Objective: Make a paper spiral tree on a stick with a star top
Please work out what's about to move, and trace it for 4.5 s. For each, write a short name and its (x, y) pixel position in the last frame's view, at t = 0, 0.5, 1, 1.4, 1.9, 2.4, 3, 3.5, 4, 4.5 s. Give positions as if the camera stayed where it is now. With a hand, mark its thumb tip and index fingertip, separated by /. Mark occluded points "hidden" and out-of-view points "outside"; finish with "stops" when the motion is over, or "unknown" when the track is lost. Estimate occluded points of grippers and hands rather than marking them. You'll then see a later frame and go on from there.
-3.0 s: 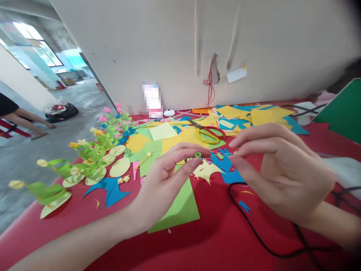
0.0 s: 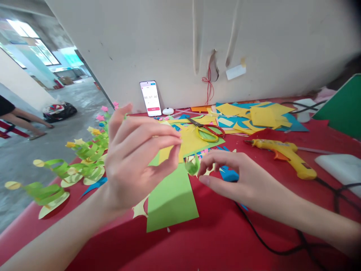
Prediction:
green curled paper strip: (193, 166) (204, 167) (205, 164) (197, 161) (199, 168) (194, 169) (201, 174) (202, 175) (201, 160) (212, 171)
left hand: (172, 147)/(183, 148) (194, 161)/(202, 156) (201, 164)/(214, 164) (196, 161)/(212, 151) (199, 165)/(211, 155) (201, 167)/(211, 160) (198, 170)/(215, 164) (203, 172)/(220, 170) (190, 164)/(210, 152) (183, 141)/(208, 149)
right hand: (203, 179)/(202, 179) (207, 162)/(202, 162) (208, 173)/(205, 161) (222, 152)/(219, 152) (219, 166)/(220, 164) (225, 164)/(227, 168) (225, 163)/(223, 172) (230, 166)/(228, 175) (253, 140)/(248, 148) (235, 151)/(234, 155)

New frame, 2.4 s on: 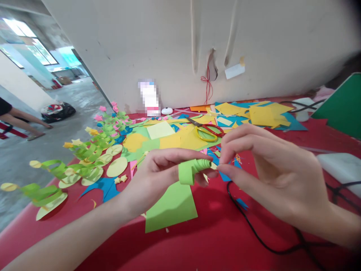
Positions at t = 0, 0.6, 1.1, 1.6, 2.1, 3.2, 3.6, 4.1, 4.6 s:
green curled paper strip: (192, 169) (199, 174) (199, 175) (199, 160) (210, 171) (203, 180) (202, 163) (181, 161) (186, 157)
left hand: (199, 167)/(208, 160) (196, 171)/(213, 164) (201, 173)/(217, 170) (188, 164)/(208, 152) (181, 141)/(206, 148) (214, 180)/(227, 187) (211, 178)/(209, 169) (193, 166)/(188, 165) (199, 162)/(190, 157)
right hand: (223, 164)/(225, 168) (223, 163)/(221, 173) (228, 166)/(226, 175) (251, 140)/(246, 147) (233, 151)/(232, 154) (221, 164)/(220, 168) (230, 145)/(232, 147) (253, 123)/(249, 124) (226, 164)/(212, 163)

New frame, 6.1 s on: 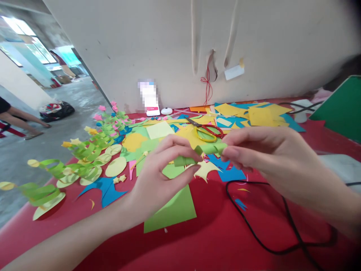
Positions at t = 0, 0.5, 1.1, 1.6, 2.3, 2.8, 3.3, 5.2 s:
green curled paper strip: (200, 153) (212, 164) (239, 125) (203, 172) (203, 177) (205, 179) (214, 160) (267, 129)
left hand: (196, 165)/(201, 161) (187, 177)/(213, 183) (188, 165)/(206, 166) (189, 152)/(202, 149) (207, 173)/(202, 167) (205, 169)/(199, 183) (207, 175)/(208, 188) (174, 161)/(194, 161)
right hand: (222, 154)/(222, 159) (221, 145)/(221, 153) (284, 85)/(290, 107) (223, 164)/(226, 172) (208, 170)/(206, 174) (210, 167)/(211, 170) (237, 127)/(237, 133) (290, 95)/(280, 102)

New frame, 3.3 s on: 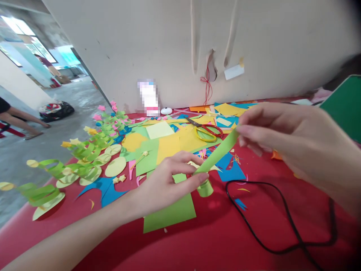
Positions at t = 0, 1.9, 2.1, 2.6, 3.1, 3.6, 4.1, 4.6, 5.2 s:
green curled paper strip: (213, 160) (267, 129) (242, 139) (209, 171) (206, 164) (205, 185) (202, 186) (199, 196) (203, 183)
left hand: (207, 175)/(208, 189) (174, 161)/(194, 161) (180, 157)/(198, 159) (205, 169)/(207, 170) (201, 164)/(197, 172) (204, 171)/(204, 181) (203, 168)/(203, 177) (203, 177)/(212, 170) (203, 171)/(208, 161)
right hand: (237, 127)/(237, 133) (289, 95)/(280, 102) (256, 118)/(253, 121) (210, 159)/(212, 163) (221, 143)/(215, 146) (203, 171)/(207, 160) (229, 125)/(226, 128) (208, 180)/(201, 176) (219, 157)/(221, 155)

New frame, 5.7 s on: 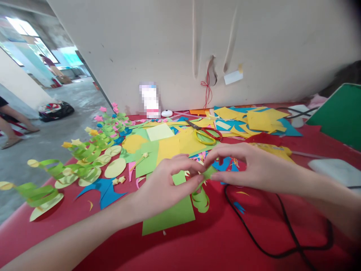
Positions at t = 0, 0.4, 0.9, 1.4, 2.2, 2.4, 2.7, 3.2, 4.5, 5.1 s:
green curled paper strip: (201, 191) (207, 167) (272, 115) (269, 125) (202, 182) (192, 196) (207, 163) (195, 181) (286, 110) (202, 169)
left hand: (201, 177)/(205, 180) (202, 171)/(202, 176) (192, 162)/(192, 173) (178, 153)/(191, 152) (207, 180)/(208, 188) (207, 183)/(209, 195) (202, 174)/(201, 185) (204, 182)/(205, 194) (173, 152)/(180, 133) (200, 185)/(212, 163)
right hand: (213, 177)/(205, 168) (229, 153)/(230, 151) unknown

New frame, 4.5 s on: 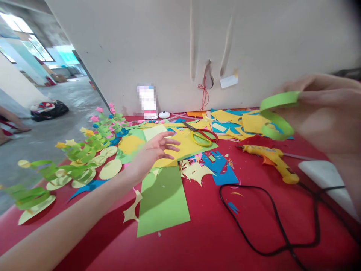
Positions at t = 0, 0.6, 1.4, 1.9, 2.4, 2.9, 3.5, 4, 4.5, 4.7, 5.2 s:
green curled paper strip: (275, 114) (197, 170) (196, 173) (195, 168) (230, 159) (214, 167) (201, 184) (196, 185) (202, 172) (212, 158) (211, 165)
left hand: (169, 153)/(176, 134) (195, 185)/(207, 164) (195, 168)/(204, 159) (195, 172)/(211, 169) (185, 161)/(199, 152) (192, 163)/(208, 160) (199, 166)/(220, 179) (205, 170)/(211, 176) (196, 167)/(204, 157) (181, 151)/(197, 149) (195, 164)/(204, 159)
right hand: (292, 92)/(274, 98) (210, 153)/(211, 155) (218, 153)/(212, 150) (218, 158)/(211, 154) (245, 134)/(248, 139) (232, 146)/(235, 153) (216, 159)/(215, 160) (214, 155)/(212, 156) (215, 158)/(219, 162) (230, 146)/(229, 149) (225, 146)/(225, 152)

